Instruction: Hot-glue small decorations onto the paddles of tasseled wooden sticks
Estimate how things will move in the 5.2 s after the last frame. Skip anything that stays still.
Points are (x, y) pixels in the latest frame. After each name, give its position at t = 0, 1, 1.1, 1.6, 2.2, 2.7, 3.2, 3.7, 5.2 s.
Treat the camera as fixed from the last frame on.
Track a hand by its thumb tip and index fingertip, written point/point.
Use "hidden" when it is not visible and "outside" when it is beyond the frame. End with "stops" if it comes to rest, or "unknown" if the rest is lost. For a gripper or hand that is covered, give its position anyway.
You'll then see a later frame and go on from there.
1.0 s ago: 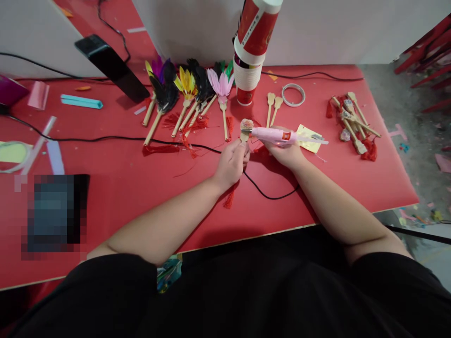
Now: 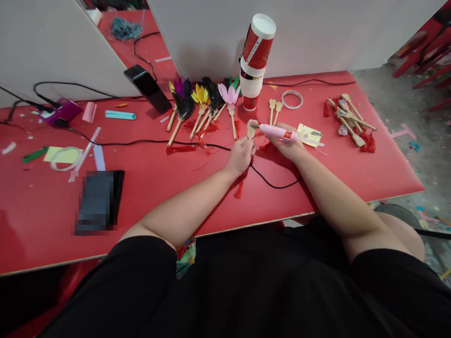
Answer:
right hand: (262, 134)/(275, 138) (264, 134)/(279, 139) (265, 134)/(278, 139) (269, 134)/(273, 135) (269, 133)/(274, 133) (269, 131)/(274, 134) (269, 129)/(273, 133) (269, 131)/(275, 134) (269, 127)/(276, 133)

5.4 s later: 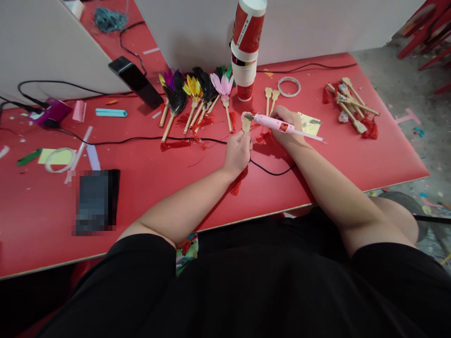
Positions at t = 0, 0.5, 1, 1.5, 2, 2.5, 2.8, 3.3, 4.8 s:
pink hot glue gun: (275, 123) (275, 123) (274, 124) (279, 127) (270, 129) (275, 127) (276, 127) (276, 126) (290, 117)
left hand: (249, 129)/(244, 146) (250, 129)/(243, 146) (250, 128)/(243, 146) (251, 129)/(247, 147) (245, 118)/(247, 139) (249, 118)/(245, 141) (251, 121)/(246, 140) (250, 123)/(247, 143) (254, 131)/(249, 141)
right hand: (265, 118)/(274, 124) (269, 121)/(274, 123) (269, 120)/(274, 123) (272, 129)/(273, 126) (272, 133)/(272, 128) (275, 136)/(280, 135) (277, 134)/(280, 133) (274, 133)/(279, 131) (284, 115)/(296, 117)

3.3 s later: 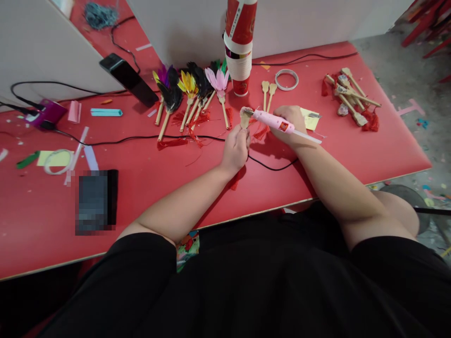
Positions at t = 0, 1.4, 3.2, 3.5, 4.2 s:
pink hot glue gun: (274, 121) (288, 110) (272, 144) stops
wooden paddle stick with red tassel: (245, 124) (244, 127) (239, 124) (238, 122) (252, 135)
left hand: (247, 119)/(244, 139) (251, 126)/(246, 137) (254, 126)/(249, 130) (254, 128)/(248, 131) (270, 142)/(261, 140)
right hand: (272, 128)/(277, 126) (282, 109)/(294, 111) unknown

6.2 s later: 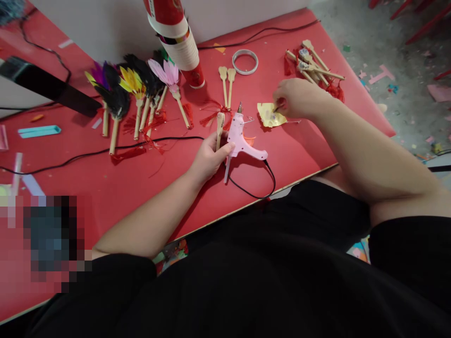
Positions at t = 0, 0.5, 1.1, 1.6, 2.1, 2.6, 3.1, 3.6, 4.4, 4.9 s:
pink hot glue gun: (238, 138) (238, 138) (238, 138) (238, 138) (225, 134) (216, 116) stops
wooden paddle stick with red tassel: (218, 134) (220, 134) (220, 134) (221, 135) (207, 128) (250, 122) (235, 119) (249, 131) (239, 126) (243, 129)
small metal blade: (278, 108) (276, 109) (277, 108) (277, 108) (265, 117) (258, 120) (250, 125) hidden hidden hidden
glue-stained yellow paper: (271, 115) (270, 112) (270, 110) (270, 110) (260, 127) (255, 135) (250, 139) (245, 140) (247, 143) (246, 149)
left hand: (237, 143)/(231, 139) (237, 144)/(231, 140) (238, 144)/(231, 140) (237, 145)/(231, 140) (224, 137)/(217, 135) (254, 138)/(249, 126) (253, 133)/(250, 133) (244, 138)/(241, 143) (244, 138)/(242, 141) (240, 144)/(238, 148)
right hand: (281, 108)/(279, 110) (282, 107)/(274, 112) (282, 108)/(275, 109) (279, 110)/(274, 109) (262, 119)/(261, 123) (253, 124)/(255, 128) (252, 129)/(253, 130) (251, 133)/(254, 130) (252, 131)/(252, 129) (250, 137)/(251, 138)

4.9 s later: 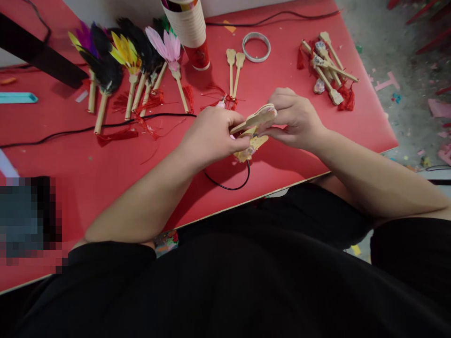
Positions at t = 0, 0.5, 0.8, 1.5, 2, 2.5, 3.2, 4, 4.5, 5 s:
wooden paddle stick with red tassel: (248, 123) (244, 120) (239, 117) (237, 114) (243, 126) (238, 114) (225, 103) (242, 131) (240, 146) (238, 146)
small metal blade: hidden hidden (256, 131) (254, 127) (263, 140) (264, 141) (272, 157) (281, 106) (265, 128) (252, 135)
glue-stained yellow paper: (252, 146) (251, 141) (251, 142) (250, 139) (254, 147) (256, 145) (250, 125) (260, 113) stops
left hand: (243, 139)/(240, 143) (247, 137)/(244, 140) (245, 139)/(242, 142) (244, 133)/(241, 137) (249, 140)/(239, 144) (254, 139)/(246, 142) (246, 121)/(235, 127) (257, 142)/(246, 138) (247, 156)/(240, 152) (251, 157)/(240, 153)
right hand: (255, 133)/(255, 133) (256, 132)/(256, 131) (257, 133)/(256, 134) (255, 128)/(256, 125) (265, 132)/(263, 134) (277, 127)/(266, 141) (278, 143)/(273, 154) (281, 107)/(285, 106) (268, 133)/(273, 132) (254, 141)/(258, 140)

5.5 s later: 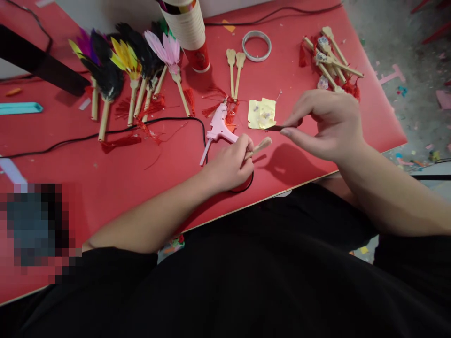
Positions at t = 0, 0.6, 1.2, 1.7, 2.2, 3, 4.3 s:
pink hot glue gun: (219, 125) (219, 125) (213, 113) (171, 103) (160, 100) (129, 93) (216, 137)
wooden paddle stick with red tassel: (251, 152) (263, 156) (263, 156) (263, 156) (263, 156) (235, 163) (256, 151)
small metal blade: (273, 128) (276, 122) (277, 125) (275, 124) (274, 129) hidden (261, 122)
left hand: (250, 164)/(247, 155) (243, 139)/(244, 135) (217, 141)/(211, 139) (196, 131)/(184, 129) unknown
right hand: (277, 132)/(282, 134) (279, 125)/(282, 126) (279, 129)/(286, 127) (281, 128)/(284, 128) (280, 134)/(284, 135) (235, 173)/(234, 177) (262, 128)/(271, 130)

